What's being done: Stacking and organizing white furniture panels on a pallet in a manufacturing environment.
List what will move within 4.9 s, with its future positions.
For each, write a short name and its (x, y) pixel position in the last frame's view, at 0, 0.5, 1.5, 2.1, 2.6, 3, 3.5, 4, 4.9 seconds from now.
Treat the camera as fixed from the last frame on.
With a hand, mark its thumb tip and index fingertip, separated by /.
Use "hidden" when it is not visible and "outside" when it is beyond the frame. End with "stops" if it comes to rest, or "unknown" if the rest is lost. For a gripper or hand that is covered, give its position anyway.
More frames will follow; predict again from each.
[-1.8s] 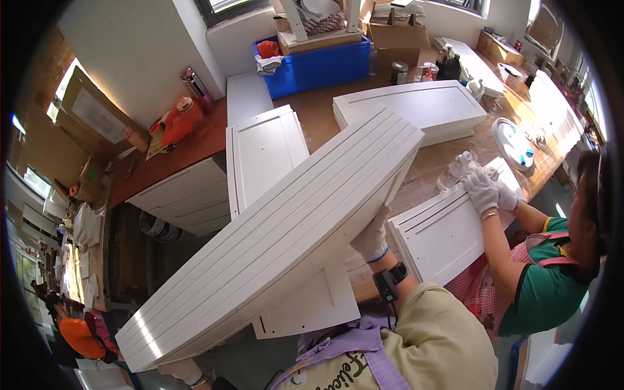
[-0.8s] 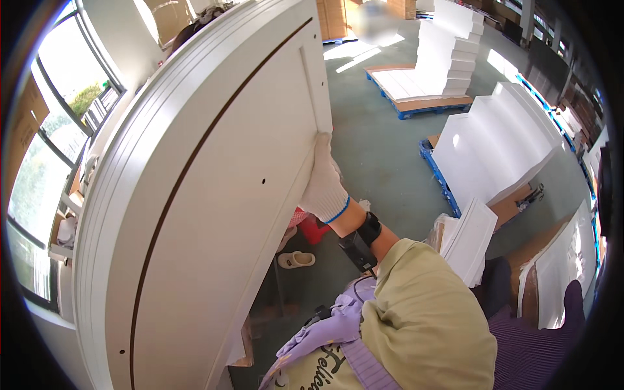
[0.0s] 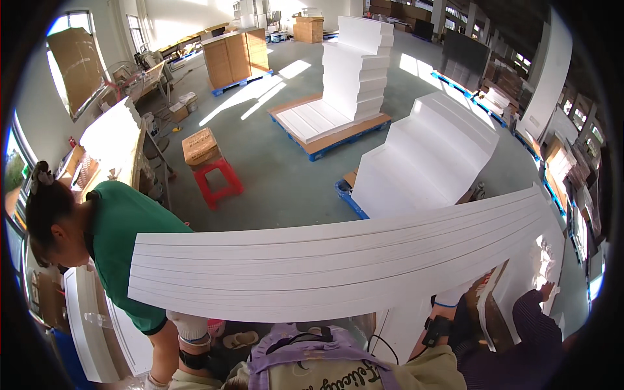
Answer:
stack of white furniture panels: (346, 271) (354, 214) (301, 100) (273, 68) (254, 61) (250, 53) (256, 46) (282, 43) (329, 42)
left hand: (191, 290)/(176, 275) (223, 201)/(227, 192) (212, 121)/(220, 127) (206, 85)/(206, 93) unknown

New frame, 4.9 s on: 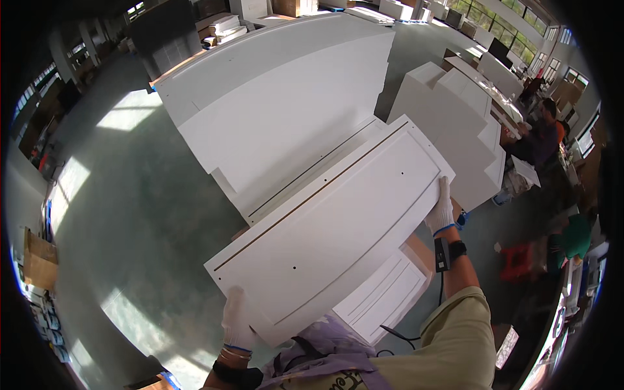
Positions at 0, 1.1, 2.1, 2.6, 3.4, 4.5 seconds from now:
stack of white furniture panels: (346, 226) (349, 195) (350, 187) (338, 189) (321, 184) (332, 183)
left hand: (233, 290)/(248, 285) (277, 241)/(278, 250) (280, 230)/(274, 244) (301, 249)/(293, 265) (290, 240)/(290, 257) (282, 241)/(284, 250)
right hand: (444, 177)/(429, 177) (425, 149)/(417, 164) (423, 149)/(413, 161) (397, 174)/(384, 196) (345, 215)/(333, 240) (363, 211)/(351, 215)

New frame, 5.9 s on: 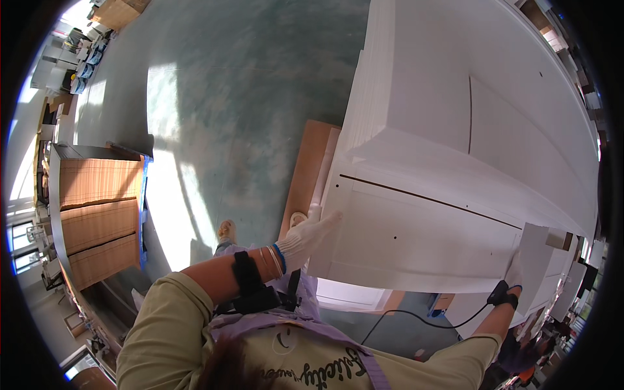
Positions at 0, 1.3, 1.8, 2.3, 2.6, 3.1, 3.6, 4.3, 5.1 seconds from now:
stack of white furniture panels: (424, 244) (437, 246) (436, 247) (441, 239) (439, 222) (439, 222) (439, 222) (430, 227) (439, 216)
left hand: (334, 216)/(331, 213) (333, 188)/(332, 189) (335, 198)/(333, 196) (254, 187)/(259, 175) (190, 172)/(196, 161) (169, 164)/(173, 176) (226, 205)/(239, 187) (346, 181)/(348, 165) (343, 175)/(348, 172)
right hand: (518, 249)/(518, 251) (524, 253)/(525, 255) (517, 275)/(509, 275) (442, 272)/(442, 260) (378, 256)/(389, 245) (313, 299)/(306, 300) (304, 350)/(300, 351) (378, 307)/(379, 297) (465, 269)/(460, 263)

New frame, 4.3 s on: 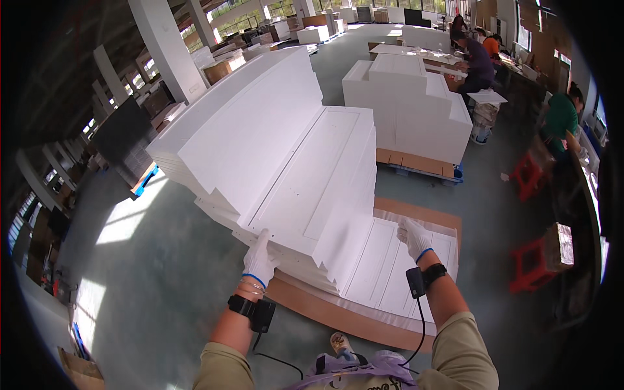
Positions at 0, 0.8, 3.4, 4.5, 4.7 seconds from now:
left hand: (266, 230)/(267, 236) (261, 232)/(271, 236) (248, 360)/(244, 358) outside (349, 386)/(350, 387)
right hand: (409, 218)/(403, 220) (369, 147)/(371, 154) (469, 271)/(472, 274) (528, 375)/(531, 377) unknown

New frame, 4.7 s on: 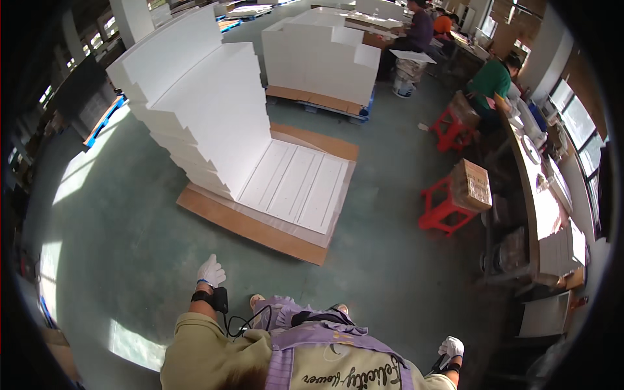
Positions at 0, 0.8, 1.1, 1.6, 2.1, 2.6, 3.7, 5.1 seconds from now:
left hand: (219, 260)/(221, 263) (348, 195)/(344, 201) (354, 167)/(347, 174) (340, 150)/(331, 154) (355, 107)/(354, 111) (384, 80)/(383, 83) (431, 28)/(429, 27) (492, 71)/(490, 72)
right hand: (447, 342)/(450, 343) (434, 340)/(434, 342) (468, 297)/(469, 298) (474, 227)/(476, 230) (466, 132)/(465, 134) (467, 160)/(468, 164) (466, 91)/(465, 94) (501, 82)/(501, 86)

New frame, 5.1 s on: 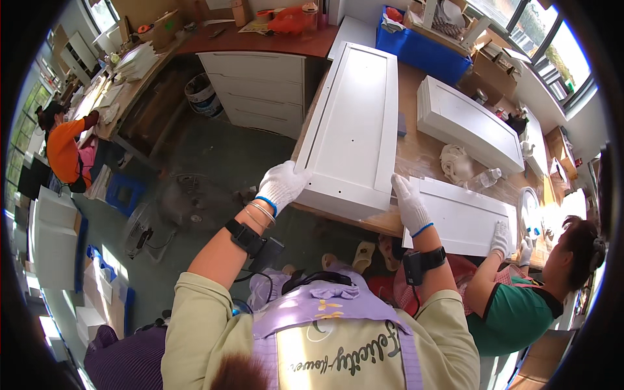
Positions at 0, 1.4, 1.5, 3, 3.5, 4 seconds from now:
stack of white furniture panels: (353, 122) (352, 175) (351, 177) (322, 133) (343, 148) (347, 143)
left hand: (308, 170)/(294, 170) (294, 228)/(290, 220) (293, 229)/(289, 221) (169, 179)/(174, 172) (189, 155)/(187, 145) (172, 149)/(178, 135)
right hand: (398, 179)/(392, 178) (382, 220)/(369, 223) (378, 222)/(365, 226) (442, 115)/(425, 126) (457, 170)/(454, 161) (490, 158)/(470, 144)

